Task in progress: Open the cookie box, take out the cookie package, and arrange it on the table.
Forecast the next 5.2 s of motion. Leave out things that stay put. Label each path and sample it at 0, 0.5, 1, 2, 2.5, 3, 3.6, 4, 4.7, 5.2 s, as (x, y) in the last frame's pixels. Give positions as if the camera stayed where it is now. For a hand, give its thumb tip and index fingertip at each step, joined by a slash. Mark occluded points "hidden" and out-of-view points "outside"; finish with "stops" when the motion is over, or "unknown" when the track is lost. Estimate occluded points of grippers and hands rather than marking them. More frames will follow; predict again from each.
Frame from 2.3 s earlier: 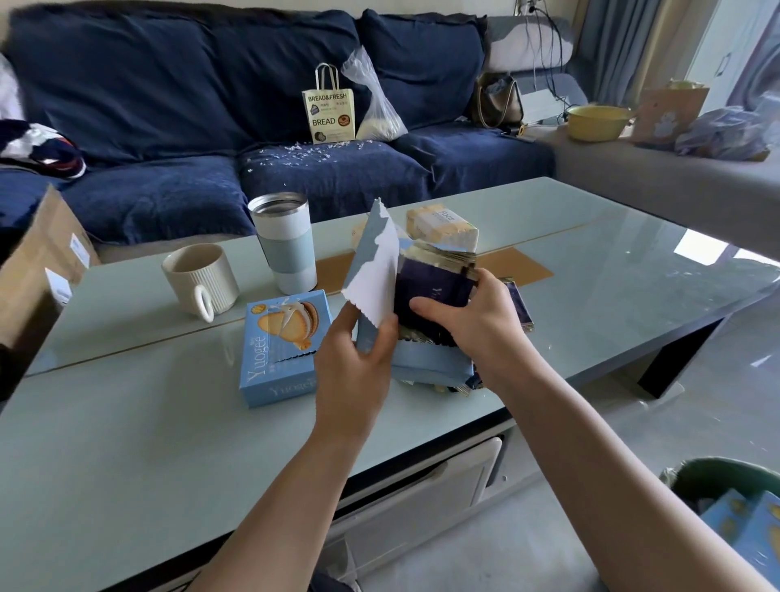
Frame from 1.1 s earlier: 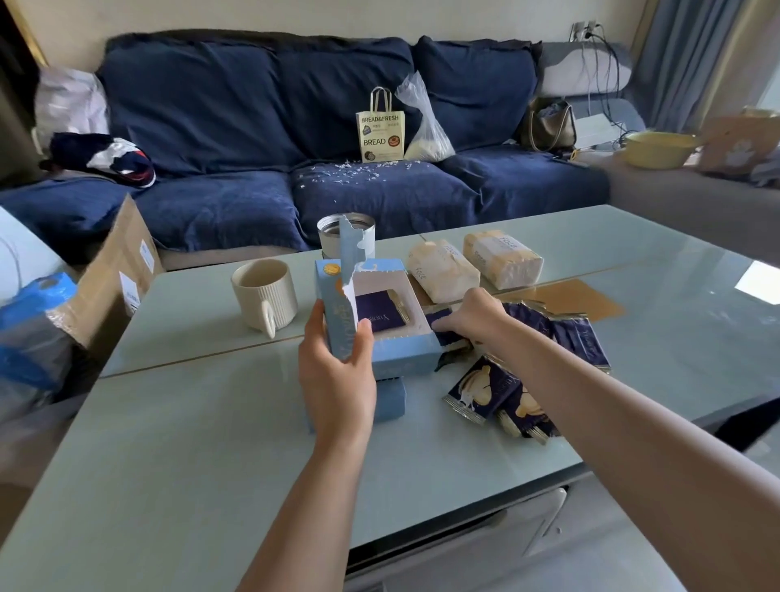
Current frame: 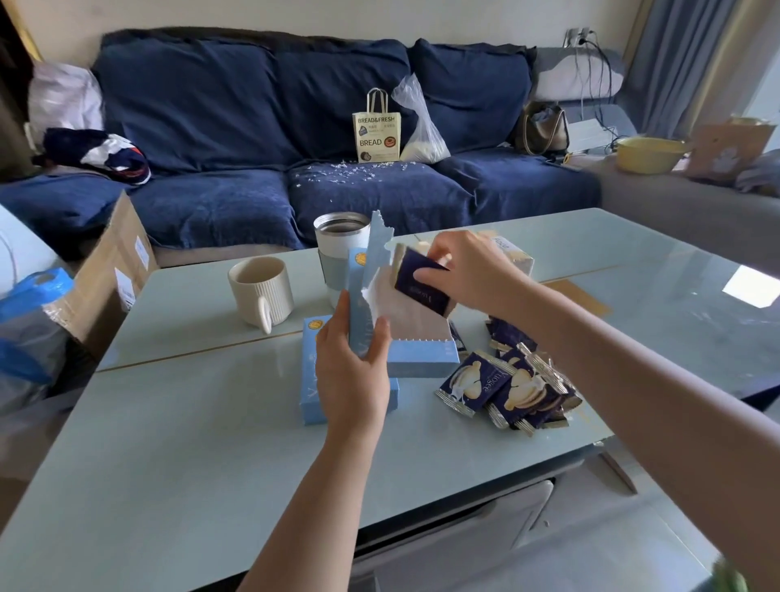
light blue cookie box: (402, 312) (383, 310) (434, 317) (468, 334) (588, 353) outside outside outside outside outside
single dark blue cookie packet: (423, 280) (452, 309) hidden hidden (407, 335) stops
left hand: (382, 313)/(353, 291) (360, 314)/(346, 304) (407, 316)/(391, 300) (451, 330)/(419, 313) (522, 338)/(501, 320) (764, 422)/(730, 406) outside outside (693, 457)/(691, 440) (423, 376)/(436, 368)
right hand: (413, 270)/(430, 260) (469, 304)/(467, 298) (467, 277)/(456, 304) (489, 295)/(503, 275) (586, 330)/(576, 322) outside outside outside outside (532, 394)/(524, 374)

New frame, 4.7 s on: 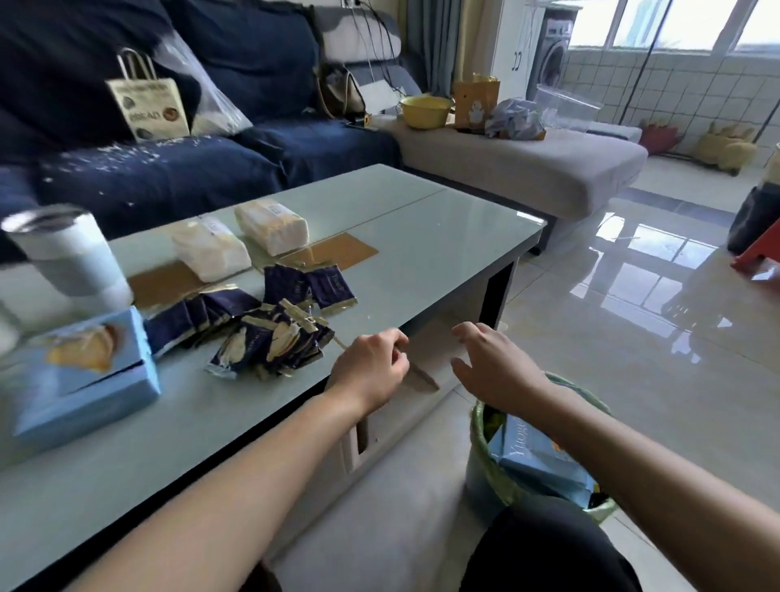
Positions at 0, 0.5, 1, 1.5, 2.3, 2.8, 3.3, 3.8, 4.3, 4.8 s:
light blue cookie box: (88, 370) (88, 370) (121, 366) (124, 366) (187, 304) (208, 312) (212, 314) (213, 318) (225, 320) (244, 331)
left hand: (402, 349)/(406, 337) (151, 359)/(168, 347) (36, 389)/(18, 383) (40, 376)/(43, 403) (103, 305)/(94, 310) (132, 315)/(119, 314) (134, 314)/(129, 314) (176, 337)/(129, 314) (193, 343)/(140, 313) (224, 349)/(170, 307)
right hand: (454, 352)/(457, 332) (257, 342)/(257, 327) (130, 371)/(157, 367) (112, 376)/(137, 372) (191, 321)/(188, 322) (221, 315)/(215, 317) (187, 333)/(213, 306) (197, 337)/(215, 316) (218, 347)/(226, 316) (202, 285)/(231, 278)

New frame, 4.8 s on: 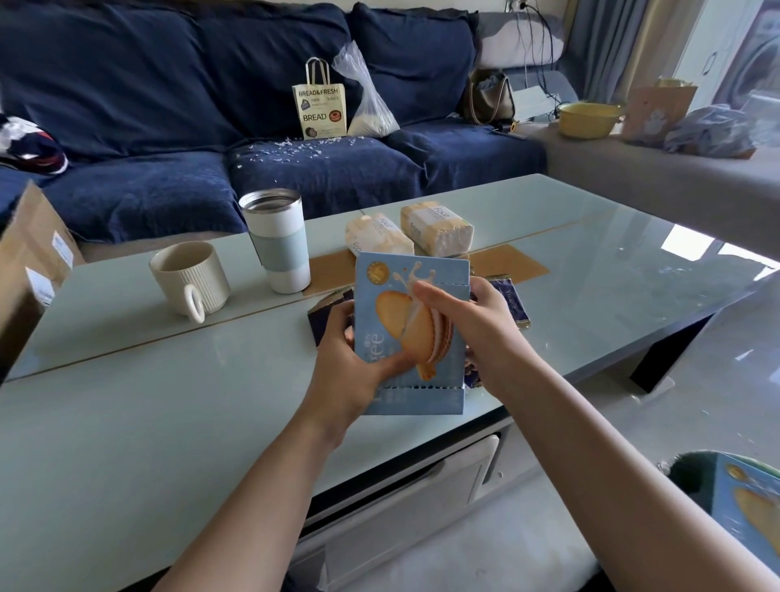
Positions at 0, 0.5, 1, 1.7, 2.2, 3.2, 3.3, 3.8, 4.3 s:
light blue cookie box: (411, 332) (419, 338) (401, 334) (385, 329) (383, 329) (378, 330) (378, 329) (370, 327) (388, 321)
left hand: (428, 356)/(380, 302) (433, 359)/(386, 310) (398, 322)/(371, 307) (382, 318)/(356, 303) (380, 317)/(349, 302) (380, 320)/(343, 307) (382, 318)/(339, 305) (370, 309)/(333, 313) (399, 324)/(332, 276)
right hand: (415, 285)/(431, 281) (413, 295)/(418, 289) (422, 290)/(411, 296) (428, 286)/(415, 301) (419, 297)/(434, 294) (407, 325)/(428, 313) (411, 321)/(432, 310) (410, 306)/(411, 293) (421, 268)/(426, 252)

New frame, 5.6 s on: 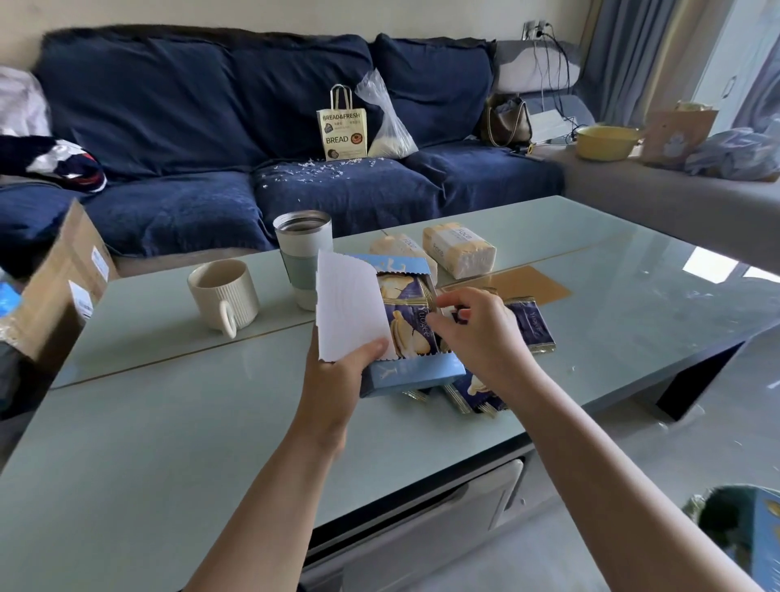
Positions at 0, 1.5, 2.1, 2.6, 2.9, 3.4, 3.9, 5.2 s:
light blue cookie box: (400, 327) (280, 321) (278, 318) (267, 322) (261, 322) (201, 330) (189, 327) (270, 342)
bunch of navy and gold cookie packets: (408, 317) (315, 319) (330, 320) (329, 316) (339, 316) (323, 368) (318, 405) (318, 405)
left hand: (383, 343)/(367, 314) (277, 353)/(256, 328) (283, 351)/(253, 322) (274, 349)/(246, 329) (272, 353)/(239, 321) (214, 361)/(178, 332) (201, 360)/(162, 322) (260, 358)/(252, 339)
right hand: (430, 311)/(433, 301) (287, 347)/(294, 343) (318, 328)/(333, 328) (324, 314)/(365, 326) (333, 315)/(347, 318) (343, 352)/(357, 339) (280, 416)/(305, 339) (339, 326)/(319, 331)

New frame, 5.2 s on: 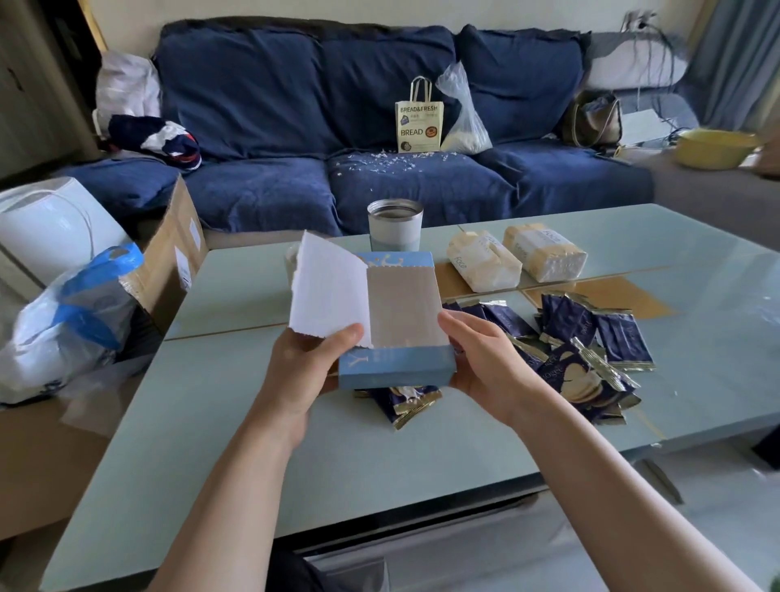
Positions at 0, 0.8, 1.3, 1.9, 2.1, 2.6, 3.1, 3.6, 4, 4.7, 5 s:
light blue cookie box: (392, 320) (454, 327) (776, 395) outside outside outside outside outside outside hidden hidden
bunch of navy and gold cookie packets: (402, 400) (402, 400) (402, 400) (402, 400) (402, 400) (402, 400) (402, 400) (402, 400) (402, 400) (408, 366) (400, 369)
left hand: (366, 335)/(354, 316) (440, 323)/(404, 302) (714, 395)/(649, 334) outside outside outside outside (704, 474)/(710, 465) (601, 386)/(606, 376) (385, 360)/(366, 335) (416, 376)/(366, 330)
right hand: (436, 314)/(416, 316) (520, 294)/(475, 321) (745, 411)/(733, 402) outside outside outside outside outside (640, 385)/(641, 360) (451, 356)/(459, 350) (411, 363)/(437, 350)

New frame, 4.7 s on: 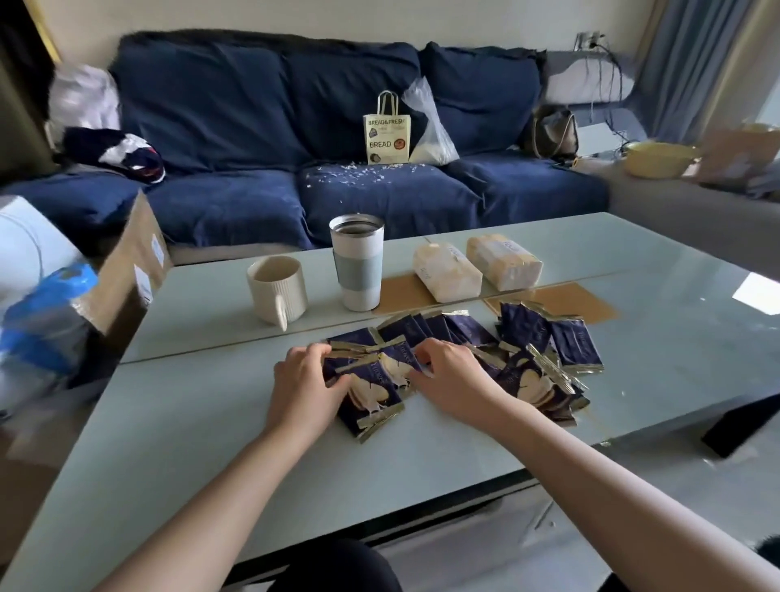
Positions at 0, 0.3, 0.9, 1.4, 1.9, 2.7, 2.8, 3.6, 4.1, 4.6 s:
bunch of navy and gold cookie packets: (369, 381) (362, 383) (332, 375) (282, 367) (269, 361) (303, 357) (307, 358) (292, 363) stops
left hand: (348, 375)/(329, 351) (378, 390)/(330, 346) (334, 389)/(317, 342) (267, 381)/(243, 333) (248, 365)/(228, 328) (305, 380)/(297, 345) (314, 381)/(293, 363) (381, 353)/(377, 321) (440, 359)/(420, 314) (447, 360)/(426, 307)
right hand: (412, 368)/(421, 361) (374, 376)/(400, 363) (341, 377)/(360, 342) (309, 366)/(319, 335) (305, 378)/(296, 349) (338, 377)/(338, 343) (347, 377)/(347, 353) (441, 342)/(448, 332) (446, 311)/(458, 310) (423, 306)/(439, 314)

